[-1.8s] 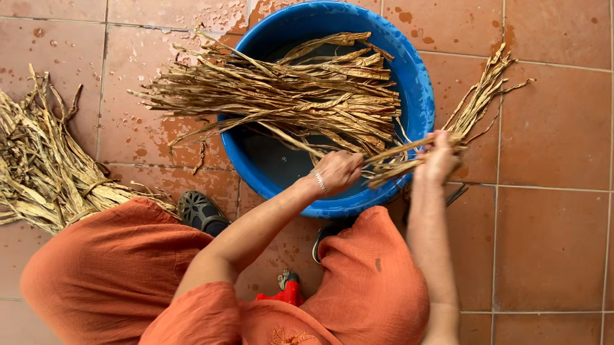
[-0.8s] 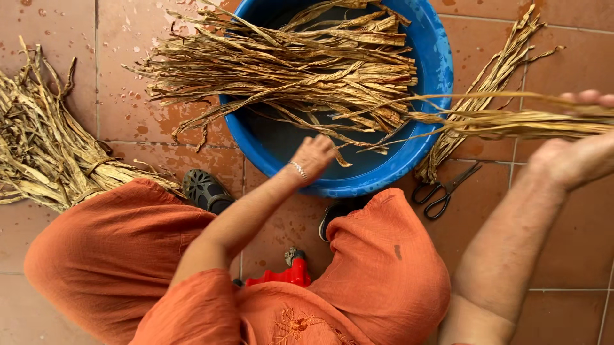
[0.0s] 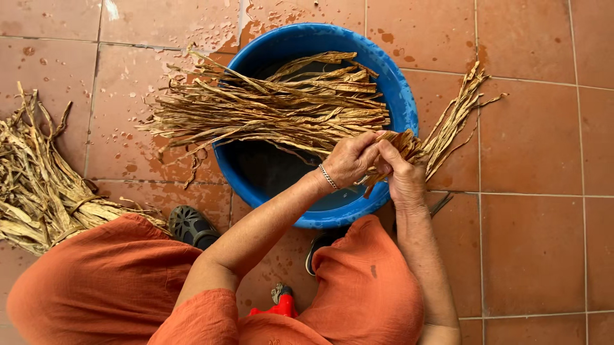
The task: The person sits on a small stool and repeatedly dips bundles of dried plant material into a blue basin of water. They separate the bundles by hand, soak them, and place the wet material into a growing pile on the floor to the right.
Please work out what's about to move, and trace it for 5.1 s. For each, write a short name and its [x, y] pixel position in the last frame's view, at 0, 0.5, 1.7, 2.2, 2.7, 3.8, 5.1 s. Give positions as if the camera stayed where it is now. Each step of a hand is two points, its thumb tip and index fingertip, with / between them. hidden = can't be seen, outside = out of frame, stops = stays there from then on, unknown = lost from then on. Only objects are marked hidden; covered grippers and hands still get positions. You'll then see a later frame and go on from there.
thick bundle of dried plant stalks: [395, 151] [400, 166] hidden hidden [468, 148] [449, 144] [385, 155]
left hand: [379, 145]/[384, 138] [355, 168]/[352, 168] [267, 175]/[266, 174] [327, 171]/[339, 154] [298, 181]/[298, 177] [293, 188]/[292, 184] [370, 139]/[377, 128]
right hand: [385, 142]/[386, 135] [426, 138]/[421, 145] unknown

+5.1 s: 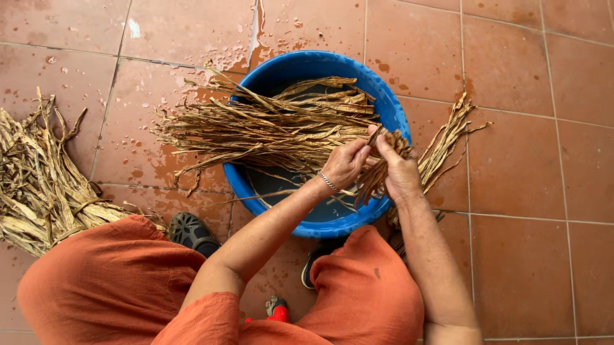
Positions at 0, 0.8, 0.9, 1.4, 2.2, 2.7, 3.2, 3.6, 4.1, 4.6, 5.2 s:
thick bundle of dried plant stalks: [382, 163] [404, 130] [411, 130] [452, 133] [348, 151] [334, 148] [377, 128] [313, 173] [330, 162] [394, 126] [466, 114]
left hand: [369, 148]/[375, 140] [368, 155]/[369, 157] [364, 169]/[361, 173] [320, 194]/[320, 190] [280, 187]/[281, 177] [347, 188]/[334, 147] [288, 172]/[291, 161] [282, 204]/[280, 198] [287, 204]/[291, 176] [334, 169]/[331, 164] [301, 129]/[300, 126]
right hand: [381, 140]/[377, 130] [432, 86]/[422, 92] [456, 87]/[446, 93] [554, 110]/[540, 109] [351, 134]/[351, 137] [326, 148]/[326, 147] [427, 113]/[422, 125] [337, 191]/[338, 182] [350, 160]/[353, 160] [437, 93]/[428, 101] [578, 145]/[576, 144]

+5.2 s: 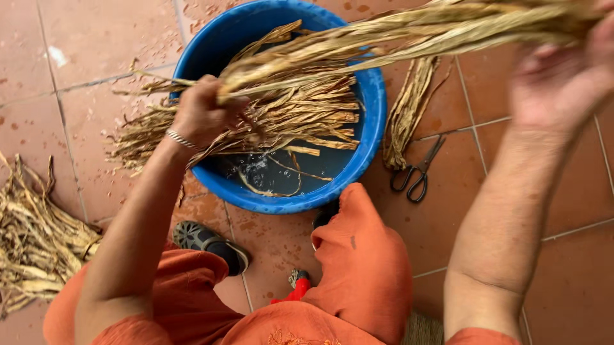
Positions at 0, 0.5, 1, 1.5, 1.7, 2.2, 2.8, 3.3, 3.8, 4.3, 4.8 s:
thick bundle of dried plant stalks: [403, 36] [337, 140] [529, 49] [452, 78] [442, 88] [423, 80] stops
black metal scissors: [419, 170] [419, 170] [419, 170] [419, 170] [419, 170] [413, 176] [424, 225] stops
thin bundle of dried plant stalks: hidden hidden hidden hidden hidden hidden hidden hidden [317, 144] [364, 137] [344, 166]
left hand: [244, 110]/[243, 107] [242, 132]/[236, 127] [399, 62]/[428, 21] [272, 157]/[277, 149] [270, 160]/[274, 153] [264, 171]/[268, 164] [288, 158]/[290, 152] [323, 144]/[325, 139] [365, 137]/[358, 142] [317, 161]/[312, 162] [262, 190]/[263, 185]
right hand: [572, 26]/[569, 25] [410, 151]/[403, 152] [495, 118]/[503, 115] [411, 143]/[422, 138] [392, 164]/[406, 146] [390, 194]/[403, 192] [410, 234]/[423, 233] [364, 156]/[364, 146] [375, 120]/[355, 120] [449, 95]/[437, 97] [424, 97]/[405, 107]

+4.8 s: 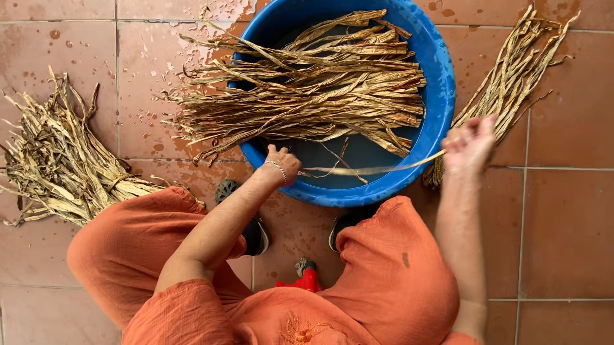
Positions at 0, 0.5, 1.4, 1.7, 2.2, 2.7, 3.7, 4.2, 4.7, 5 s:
thin bundle of dried plant stalks: [389, 169] [369, 193] [373, 165] [377, 164] [388, 155] [402, 164] [354, 173] [334, 187] [350, 181] [361, 171]
left hand: [299, 171]/[300, 167] [341, 153]/[340, 150] [377, 152]/[376, 158] [377, 159]/[376, 167] [386, 159]/[381, 163] [372, 173]/[367, 174] [295, 163]/[297, 155] [338, 146]/[340, 137] [346, 154]/[353, 148] [344, 171]/[348, 160]
right hand: [497, 118]/[475, 124] [409, 144]/[401, 150] [393, 143]/[390, 137] [402, 143]/[391, 138] [406, 136]/[398, 141] [454, 129]/[447, 132] [385, 138]/[383, 139] [349, 156]/[347, 152] [378, 143]/[377, 148] [391, 142]/[384, 144]

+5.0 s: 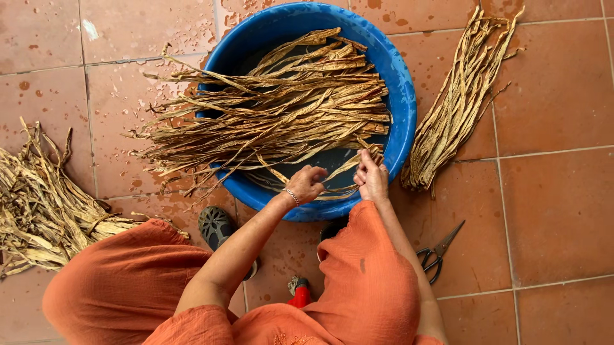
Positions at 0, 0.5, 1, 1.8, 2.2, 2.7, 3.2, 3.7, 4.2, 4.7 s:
thin bundle of dried plant stalks: [341, 182] [346, 175] [343, 168] [397, 169] [368, 168] [344, 194] [340, 184] [329, 175] [373, 168] [388, 162]
left hand: [325, 184]/[328, 173] [365, 159]/[366, 162] [367, 166]/[369, 165] [297, 196]/[293, 196] [296, 181]/[296, 179] [314, 168]/[322, 163] [319, 181]/[322, 167] [360, 162]/[354, 163] [353, 185]/[346, 187] [299, 185]/[295, 185]
right hand: [365, 151]/[359, 154] [380, 142]/[368, 145] [393, 135]/[384, 138] [499, 147]/[493, 144] [410, 134]/[406, 136] [358, 156]/[355, 159] [360, 153]/[354, 151] [364, 152]/[355, 153] [432, 136]/[422, 139] [467, 145]/[456, 145]

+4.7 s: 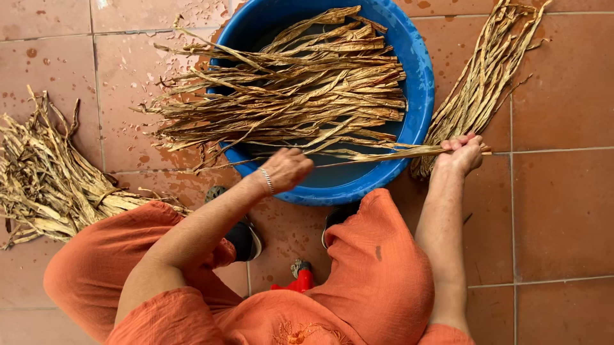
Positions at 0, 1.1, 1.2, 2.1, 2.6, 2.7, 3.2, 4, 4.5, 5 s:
thin bundle of dried plant stalks: [398, 152] [358, 183] [362, 173] [382, 156] [389, 161] [370, 164] [356, 174] [353, 162] [380, 161] [408, 158]
left hand: [306, 172]/[302, 171] [351, 150]/[351, 150] [355, 148]/[356, 149] [333, 172]/[332, 173] [287, 165]/[285, 164] [291, 165]/[290, 162] [336, 141]/[338, 134] [358, 152]/[355, 154] [379, 161]/[374, 163] [312, 179]/[308, 179]
right hand: [482, 139]/[470, 138] [380, 151]/[375, 148] [374, 148]/[369, 144] [460, 137]/[452, 137] [455, 138]/[442, 143] [419, 135]/[412, 142] [375, 146]/[369, 146] [364, 145]/[354, 141] [413, 135]/[403, 137] [501, 146]/[491, 144]

